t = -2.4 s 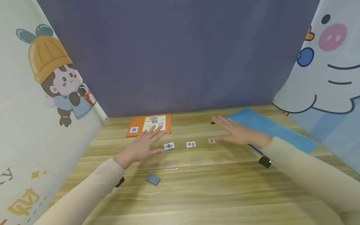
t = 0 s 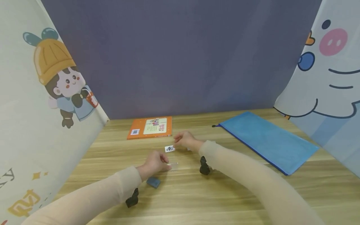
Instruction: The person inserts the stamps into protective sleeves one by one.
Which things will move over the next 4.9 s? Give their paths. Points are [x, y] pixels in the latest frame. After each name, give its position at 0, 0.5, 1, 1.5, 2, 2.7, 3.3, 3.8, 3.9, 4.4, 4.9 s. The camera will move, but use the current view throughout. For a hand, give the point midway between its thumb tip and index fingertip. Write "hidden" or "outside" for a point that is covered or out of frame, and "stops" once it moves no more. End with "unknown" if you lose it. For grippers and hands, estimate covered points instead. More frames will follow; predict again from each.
white stamp with dark picture: [169, 149] [170, 149] [169, 149] [170, 149] [172, 145] [179, 133] [186, 123] [192, 120] stops
clear plastic stamp sleeve: [172, 166] [172, 167] [170, 166] [170, 164] [169, 156] [169, 142] [174, 132] [180, 128] stops
left hand: [170, 168] [169, 167] [169, 165] [169, 165] [169, 157] [168, 142] [174, 132] [181, 127] stops
right hand: [174, 143] [173, 146] [172, 147] [172, 149] [175, 146] [181, 134] [189, 125] [194, 122] stops

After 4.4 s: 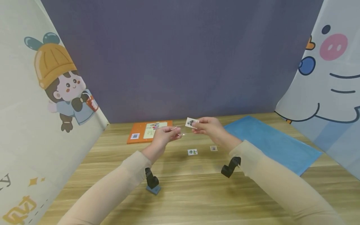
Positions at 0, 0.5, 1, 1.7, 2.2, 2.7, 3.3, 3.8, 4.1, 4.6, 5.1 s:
white stamp with dark picture: [192, 123] [191, 123] [192, 122] [191, 125] [190, 128] [189, 130] [193, 126] [192, 125] [191, 125] stops

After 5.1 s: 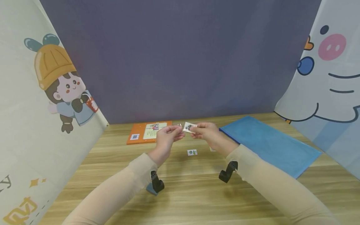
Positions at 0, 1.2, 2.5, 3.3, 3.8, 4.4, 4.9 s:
clear plastic stamp sleeve: [180, 128] [182, 130] [183, 130] [187, 128] stops

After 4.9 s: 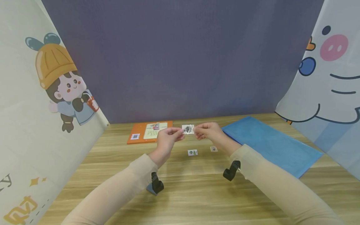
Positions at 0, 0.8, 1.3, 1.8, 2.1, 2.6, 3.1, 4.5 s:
white stamp with dark picture: [188, 129] [186, 131] [180, 133] [175, 139] [173, 143] [171, 151] [169, 158] [167, 161]
clear plastic stamp sleeve: [187, 129] [185, 131] [180, 133] [175, 139] [173, 143] [171, 151] [169, 158] [167, 161]
left hand: [184, 130] [182, 132] [176, 133] [172, 141] [170, 145] [167, 153] [166, 160] [164, 159]
right hand: [195, 130] [194, 129] [188, 130] [183, 136] [180, 141] [177, 151] [175, 159] [180, 151]

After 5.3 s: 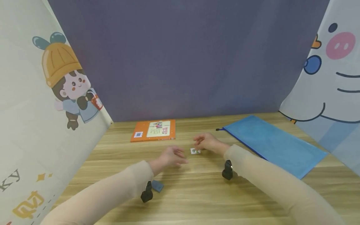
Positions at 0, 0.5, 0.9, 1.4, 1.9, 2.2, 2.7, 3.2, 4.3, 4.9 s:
white stamp with green picture: [195, 151] [195, 151] [195, 151] [195, 150] [196, 149] [198, 145] [198, 137] [199, 131] [197, 125] [195, 124]
clear plastic stamp sleeve: [200, 169] [200, 169] [200, 169] [200, 168] [200, 167] [198, 159] [195, 148] [191, 139] [186, 130] [185, 131]
left hand: [187, 158] [198, 168] [198, 169] [198, 170] [198, 167] [197, 162] [193, 149] [191, 139] [189, 130] [189, 131]
right hand: [196, 145] [198, 149] [198, 150] [198, 152] [199, 151] [200, 146] [200, 137] [201, 130] [200, 126] [198, 125]

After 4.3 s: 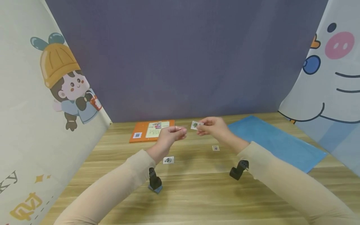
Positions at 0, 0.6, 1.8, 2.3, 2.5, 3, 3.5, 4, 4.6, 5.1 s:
clear plastic stamp sleeve: [184, 131] [184, 131] [188, 131] stops

